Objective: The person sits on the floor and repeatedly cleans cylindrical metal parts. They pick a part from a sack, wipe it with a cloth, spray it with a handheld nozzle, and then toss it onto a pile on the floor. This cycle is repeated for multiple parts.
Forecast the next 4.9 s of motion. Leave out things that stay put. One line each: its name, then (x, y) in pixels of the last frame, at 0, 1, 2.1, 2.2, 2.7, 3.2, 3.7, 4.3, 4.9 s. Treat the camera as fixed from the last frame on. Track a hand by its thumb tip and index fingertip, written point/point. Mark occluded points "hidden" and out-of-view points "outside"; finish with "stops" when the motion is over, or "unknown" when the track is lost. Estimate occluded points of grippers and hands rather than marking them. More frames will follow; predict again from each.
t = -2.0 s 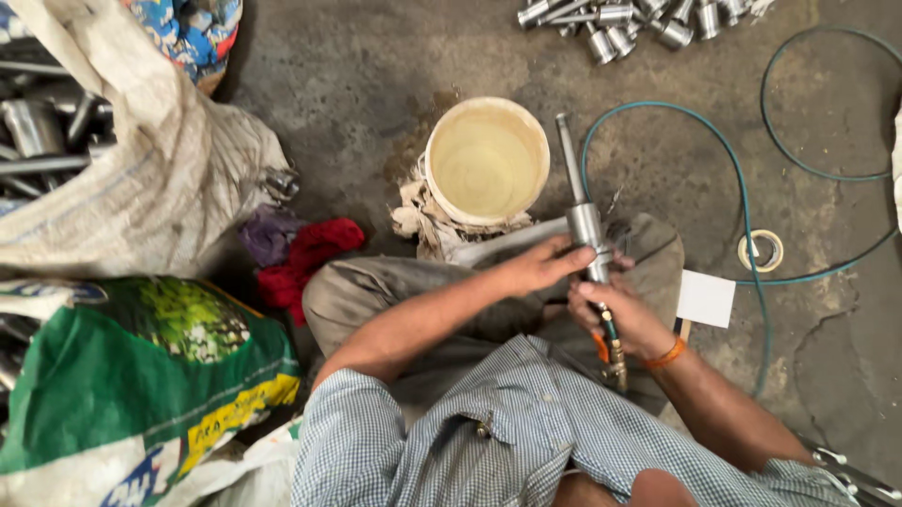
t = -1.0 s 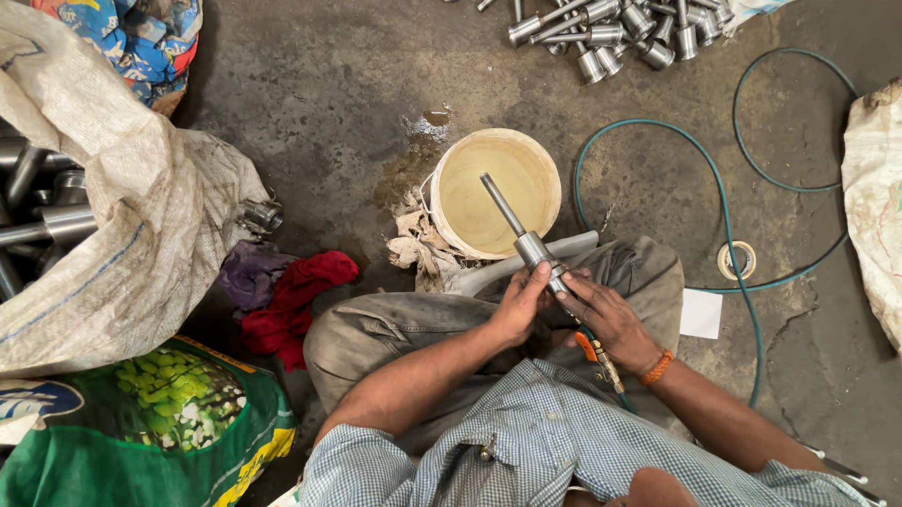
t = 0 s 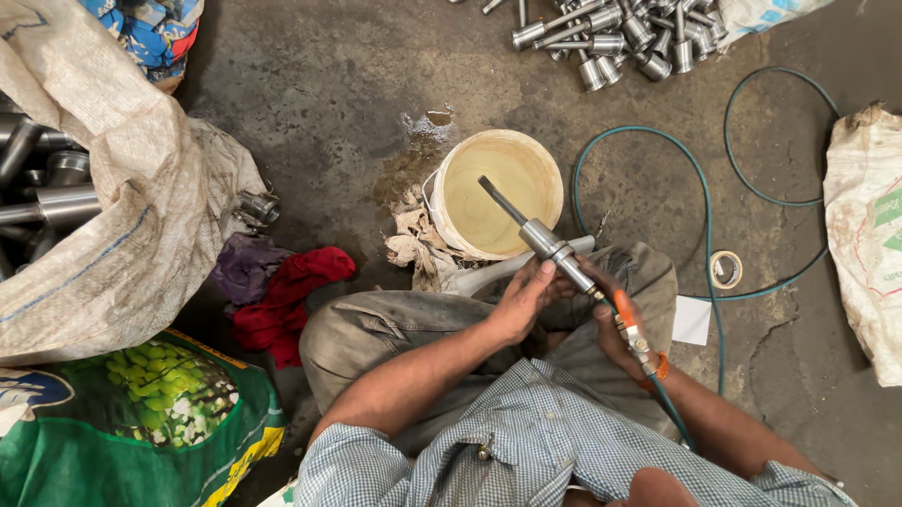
metal nozzle with orange valve and teal hose: (589, 289) (589, 239) (570, 221) (570, 220) (581, 222) (560, 299) (580, 334) (579, 317) (596, 329)
cylindrical steel part with shaft: (528, 228) (518, 204) (507, 196) (507, 196) (509, 196) (508, 225) (579, 251) (529, 241) (606, 260)
left hand: (549, 263)/(570, 253) (544, 256)/(550, 231) (534, 246)/(529, 217) (534, 246)/(528, 218) (532, 245)/(531, 226) (516, 221)/(530, 228) (590, 269)/(599, 267) (572, 243)/(560, 229) (620, 295)/(608, 228)
right hand: (599, 310)/(586, 265) (627, 238)/(583, 224) (598, 213)/(562, 208) (598, 213)/(562, 208) (614, 219)/(575, 211) (575, 335)/(589, 302) (619, 341)/(582, 328) (553, 325)/(560, 303) (576, 329)/(558, 316)

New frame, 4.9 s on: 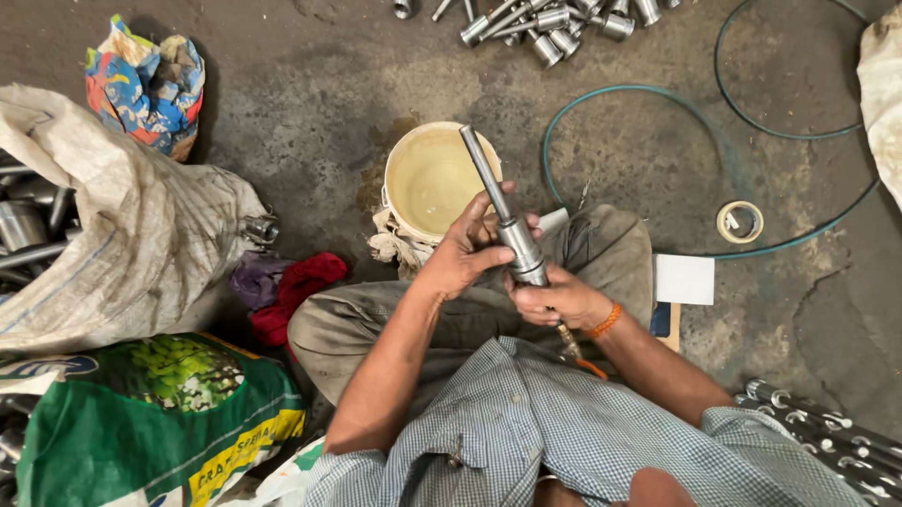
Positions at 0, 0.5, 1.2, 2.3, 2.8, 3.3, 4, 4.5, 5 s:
metal nozzle with orange valve and teal hose: (540, 292) (535, 284) (535, 284) (558, 226) (573, 217) (569, 211) (567, 233) (510, 286) (523, 294)
cylindrical steel part with shaft: (507, 220) (490, 224) (489, 219) hidden hidden hidden hidden hidden hidden
cylindrical steel part with shaft: hidden hidden hidden hidden hidden hidden (283, 500) (411, 269) (479, 238)
left hand: (521, 251)/(510, 190) (483, 187)/(468, 174) (469, 160)/(462, 164) unknown
right hand: (515, 292)/(506, 284) (506, 293)/(511, 276) (510, 292)/(514, 283) (543, 236)/(541, 235) (559, 223)/(572, 234) (553, 211)/(566, 219) (546, 238)/(559, 245) (487, 302)/(488, 272) (502, 306)/(496, 295)

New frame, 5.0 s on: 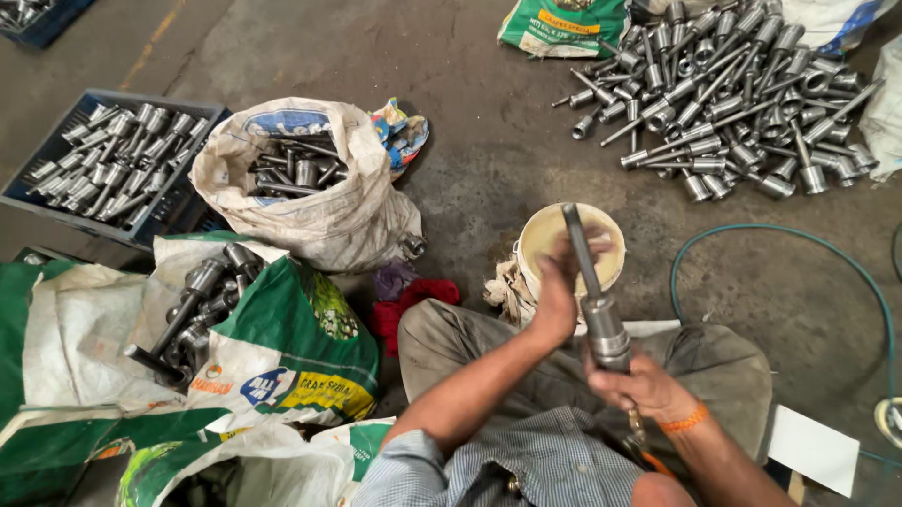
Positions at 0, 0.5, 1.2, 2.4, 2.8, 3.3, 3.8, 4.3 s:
metal nozzle with orange valve and teal hose: (617, 372) (607, 358) (608, 353) (658, 370) (619, 378) (610, 354) (614, 355) (624, 331)
cylindrical steel part with shaft: (595, 293) (579, 286) (579, 281) (648, 296) (599, 293) (584, 292) (583, 292) (584, 281)
left hand: (532, 268)/(584, 244) (524, 264)/(548, 224) (531, 257)/(559, 224) (638, 331)/(662, 338) (606, 308)/(625, 339) (600, 308)/(619, 333) (595, 307)/(623, 333) (595, 304)/(631, 321)
right hand: (593, 373)/(590, 364) (578, 368)/(585, 361) (581, 364)/(586, 350) (635, 370)/(644, 384) (631, 389)/(635, 362) (597, 407)/(603, 348) (603, 403)/(610, 345) (637, 361)/(634, 327)

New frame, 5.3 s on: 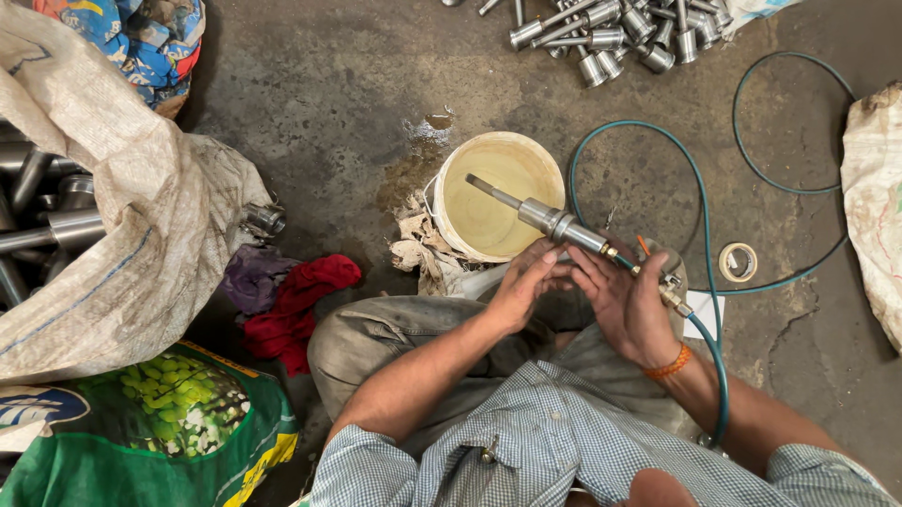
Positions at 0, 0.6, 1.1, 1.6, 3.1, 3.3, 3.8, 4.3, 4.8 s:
metal nozzle with orange valve and teal hose: (596, 245) (574, 224) (571, 221) (567, 221) (584, 360) (572, 311) (559, 328) (568, 319) (574, 318)
cylindrical steel part with shaft: (523, 207) (509, 198) (506, 197) (506, 197) (600, 294) (539, 259) (531, 266) (532, 250) (559, 243)
left hand: (550, 254)/(566, 238) (545, 249)/(553, 224) (544, 248)/(550, 220) (544, 248)/(550, 220) (621, 318)/(618, 297) (576, 255)/(563, 248) (566, 283)/(555, 253) (580, 271)/(544, 202) (599, 258)/(575, 224)
right hand: (664, 252)/(597, 232) (636, 223)/(576, 214) (626, 218)/(570, 211) (624, 213)/(567, 208) (578, 374)/(551, 370) (545, 334)/(548, 310) (542, 331)/(551, 289) (550, 314)/(560, 269) (556, 318)/(566, 280)

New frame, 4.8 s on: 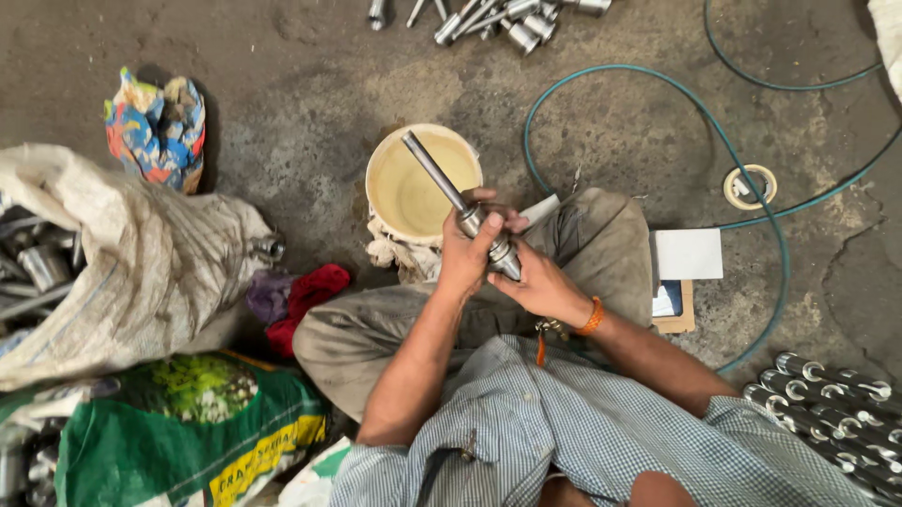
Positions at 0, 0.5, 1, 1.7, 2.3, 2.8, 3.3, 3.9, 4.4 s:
metal nozzle with orange valve and teal hose: (516, 276) (566, 217) (565, 214) (577, 205) (607, 206) (615, 250) (630, 257) (596, 208) (577, 198)
cylindrical steel part with shaft: (462, 208) (424, 64) hidden hidden hidden hidden hidden hidden hidden
left hand: (496, 213)/(481, 187) (435, 76)/(428, 61) outside (569, 244)/(559, 248) (585, 248)/(580, 246) (580, 284)/(573, 280) (589, 291)/(584, 287) (530, 316)/(528, 292) outside
right hand: (494, 279)/(504, 242) (549, 226)/(544, 221) (553, 216)/(548, 218) (567, 192)/(566, 207) (603, 187)/(608, 188) (602, 230)/(647, 196) (622, 236)/(673, 213) (598, 184)/(585, 189) (568, 197)/(564, 196)

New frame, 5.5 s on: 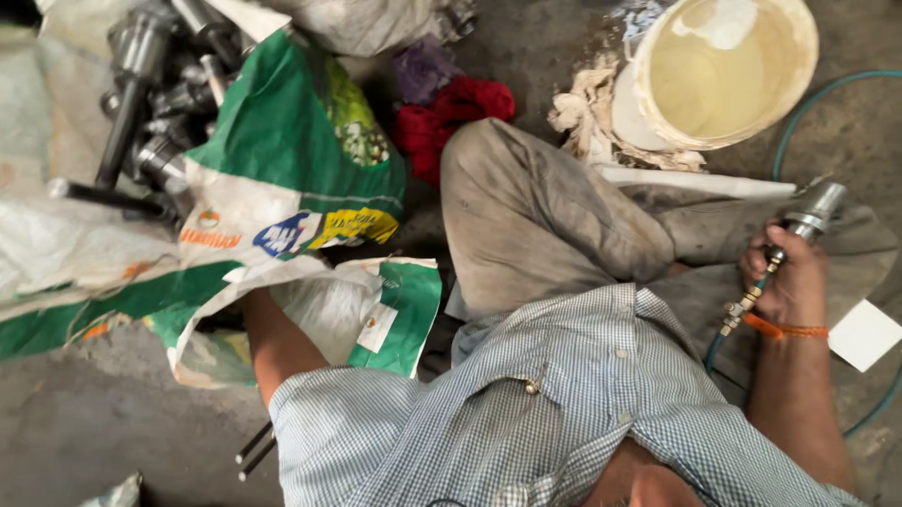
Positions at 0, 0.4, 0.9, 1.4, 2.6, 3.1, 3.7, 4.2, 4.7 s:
metal nozzle with orange valve and teal hose: (792, 242) (786, 243) (724, 232) (691, 286) (767, 262) (722, 261) (748, 246) (837, 248) (838, 254)
cylindrical steel part with shaft: hidden hidden (341, 326) (638, 211) (807, 166) (760, 176) (781, 144) outside outside
left hand: (261, 255)/(259, 276) (288, 252)/(288, 277) (269, 340)/(270, 361) (601, 148)/(544, 172) (804, 155)/(838, 108) (783, 125)/(834, 48) (722, 103)/(769, 56) (761, 340)/(794, 311) (787, 268)/(762, 255)
right hand: (776, 231)/(769, 243) (769, 235)/(768, 234) (708, 232)/(706, 232) (666, 297)/(675, 255) (722, 262)/(741, 251) (692, 268)/(694, 256) (701, 250)/(708, 244) (811, 238)/(802, 233) (819, 237)/(812, 249)

